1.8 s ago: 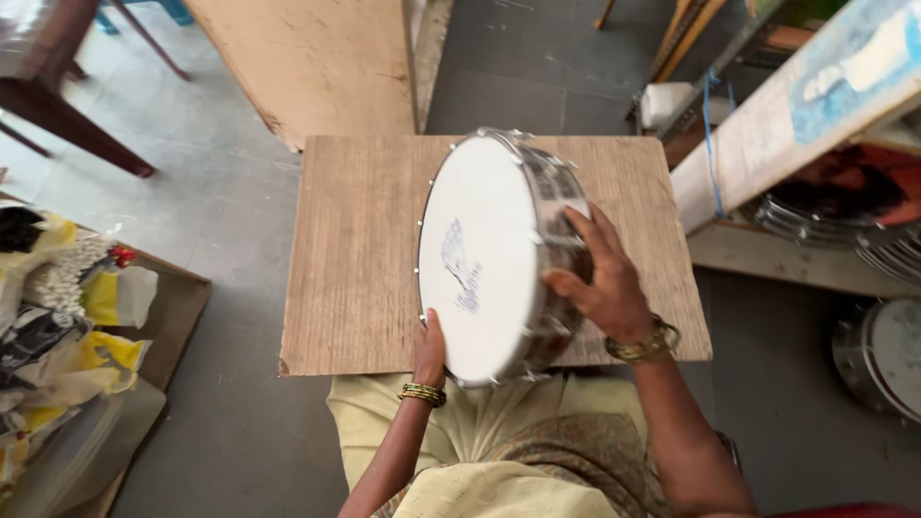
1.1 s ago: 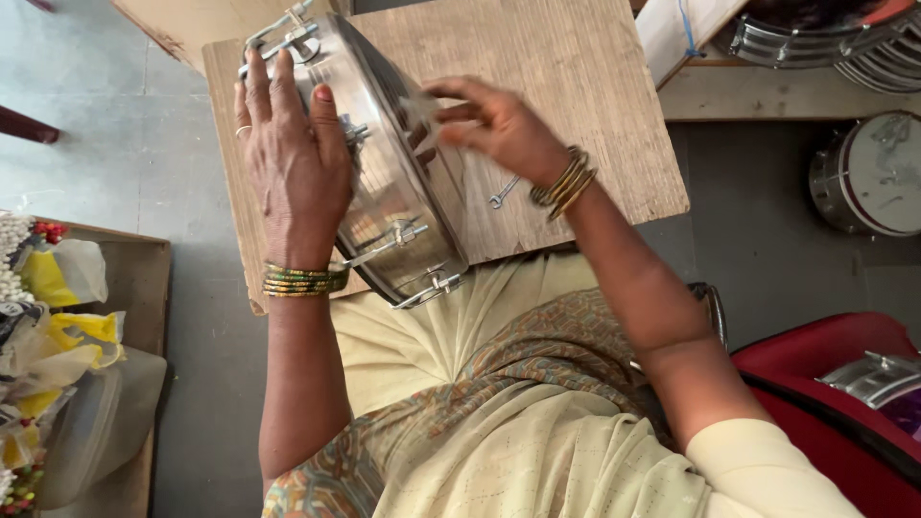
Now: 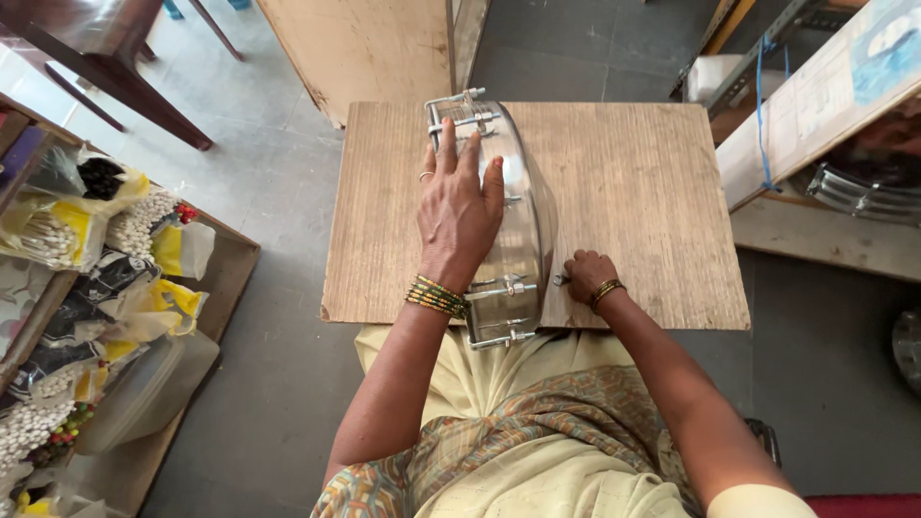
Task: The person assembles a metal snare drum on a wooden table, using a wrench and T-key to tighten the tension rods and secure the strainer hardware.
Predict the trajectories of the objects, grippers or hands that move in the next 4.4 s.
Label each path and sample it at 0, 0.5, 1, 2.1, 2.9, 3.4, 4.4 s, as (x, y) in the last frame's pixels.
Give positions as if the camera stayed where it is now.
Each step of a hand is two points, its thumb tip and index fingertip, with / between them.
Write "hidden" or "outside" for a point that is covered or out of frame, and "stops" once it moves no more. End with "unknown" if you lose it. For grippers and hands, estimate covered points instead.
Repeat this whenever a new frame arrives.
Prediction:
steel wrench: (566, 276) (561, 274) (567, 274) (597, 204) (540, 163) (598, 229) (592, 258)
left hand: (497, 163)/(475, 134) (505, 171)/(480, 137) (507, 167)/(465, 122) (485, 151)/(478, 118) (470, 162)/(480, 118) stops
right hand: (574, 280)/(571, 272) (560, 285)/(564, 274) (562, 280)/(566, 275) (619, 171)/(621, 154) (541, 129)/(541, 115) (602, 221)/(611, 201) (566, 254)/(567, 244)

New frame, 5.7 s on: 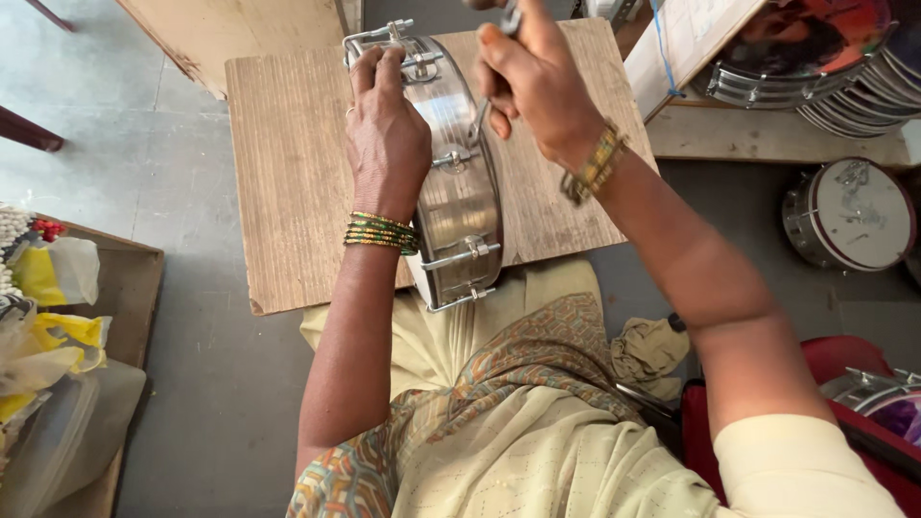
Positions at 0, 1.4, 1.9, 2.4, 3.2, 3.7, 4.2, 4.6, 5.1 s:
steel wrench: (492, 79) (455, 103) (493, 219) (457, 96) (460, 93) (489, 262) (515, 225) (534, 198) hidden
left hand: (395, 100)/(398, 51) (400, 102)/(400, 54) (390, 100)/(396, 49) (390, 103)/(394, 53) (382, 103)/(387, 56) (383, 106)/(390, 58) (372, 99)/(377, 53) (384, 101)/(386, 53) (390, 102)/(388, 53)
right hand: (485, 34)/(469, 8) (434, 65)/(423, 58) (478, 215)/(483, 237) (443, 61)/(430, 54) (445, 47)/(431, 40) (457, 242)/(459, 249) (536, 201)/(529, 197) (515, 119)/(509, 103) (461, 161)/(445, 140)

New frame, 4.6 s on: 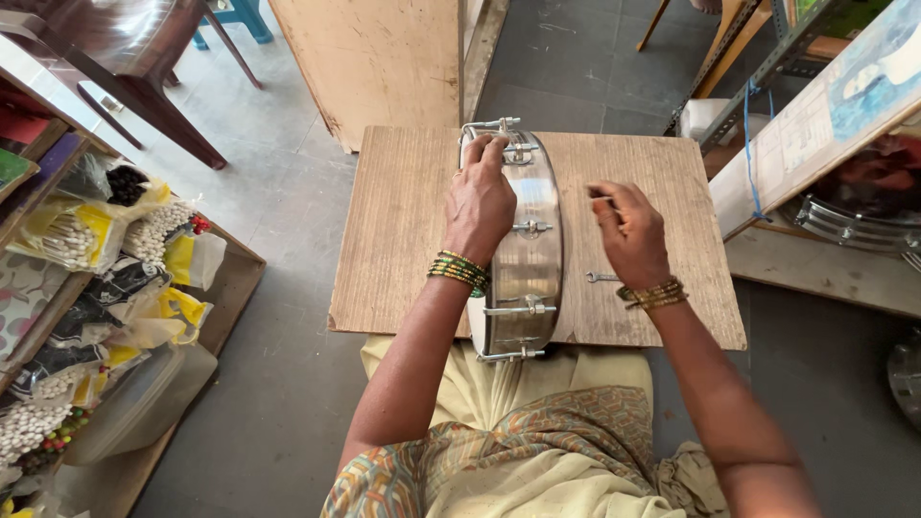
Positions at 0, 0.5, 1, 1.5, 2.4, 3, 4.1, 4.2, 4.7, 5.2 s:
right hand: (599, 205)/(596, 191) (546, 229)/(536, 210) (546, 228)/(541, 211) (539, 232)/(540, 205) (544, 231)/(540, 207) (546, 232)/(541, 207) (543, 235)/(547, 213) stops

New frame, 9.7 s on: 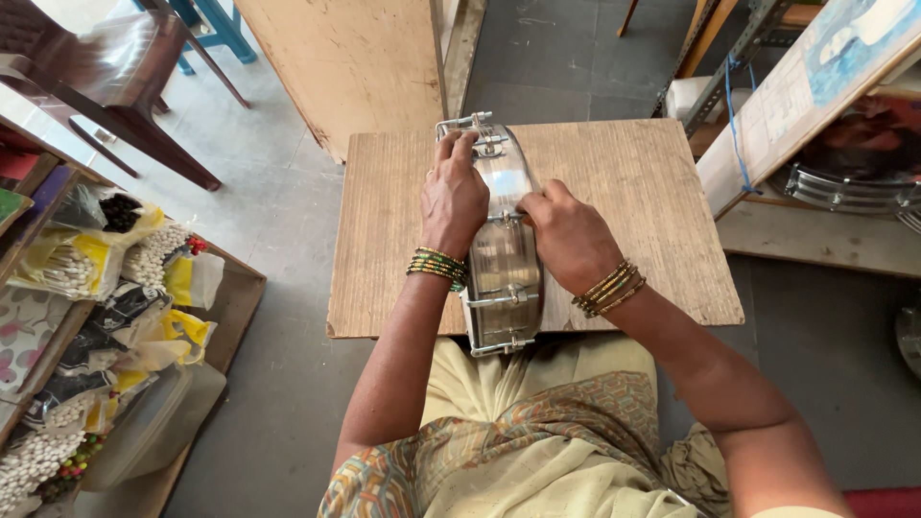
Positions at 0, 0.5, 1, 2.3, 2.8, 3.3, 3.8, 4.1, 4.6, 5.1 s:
metal snare drum: (497, 236) (496, 238) (496, 234) (503, 236) (497, 222) (501, 216) (486, 232) (486, 229) (489, 214) (497, 199)
hooked metal tension rod: (501, 216) (501, 216) (501, 216) (501, 216) (501, 216) (501, 216) (463, 222) (449, 219) (536, 199) (647, 240)
small metal nut: (525, 213) (530, 217) (528, 215) hidden (616, 266) stops
left hand: (466, 165)/(475, 135) (464, 166)/(473, 136) (464, 163)/(471, 132) (461, 162)/(466, 138) (459, 154)/(453, 139) (408, 175)/(440, 160) (445, 242)/(439, 220) (432, 234)/(444, 223) (484, 236)/(482, 217) (495, 164)/(471, 116)
right hand: (529, 218)/(525, 204) (528, 224)/(531, 203) (523, 225)/(527, 210) (584, 215)/(591, 198) (512, 245)/(515, 195) (491, 265)/(514, 199) (487, 263)/(500, 206) (493, 253)/(508, 196) (549, 194)/(530, 193) (641, 247)/(646, 249)

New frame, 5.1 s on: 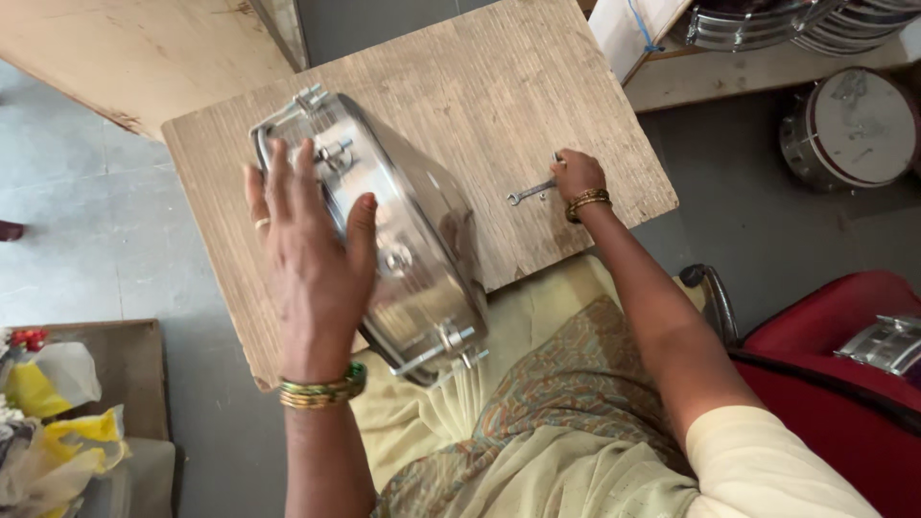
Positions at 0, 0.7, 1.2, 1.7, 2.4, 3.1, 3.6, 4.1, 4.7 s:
metal snare drum: (381, 237) (366, 211) (395, 234) (381, 254) (351, 254) (380, 262) (389, 261) (385, 268) (360, 289)
steel wrench: (532, 190) hidden hidden (501, 175) (522, 212) (546, 254) (544, 287) (450, 259) (363, 147)
left hand: (360, 191)/(296, 134) (353, 189)/(312, 132) (320, 191)/(280, 141) (301, 188)/(267, 154) (309, 190)/(274, 154) (304, 207)/(275, 167) (324, 219)/(297, 179) (329, 234)/(299, 195) (332, 262)/(301, 221)
right hand: (553, 164)/(558, 163) (522, 198)/(510, 191) (513, 197)/(513, 193) (496, 182)/(507, 172) (499, 228)/(496, 213) (550, 233)/(557, 215) (549, 286)/(558, 275) (436, 246)/(433, 232) (323, 83)/(345, 106)

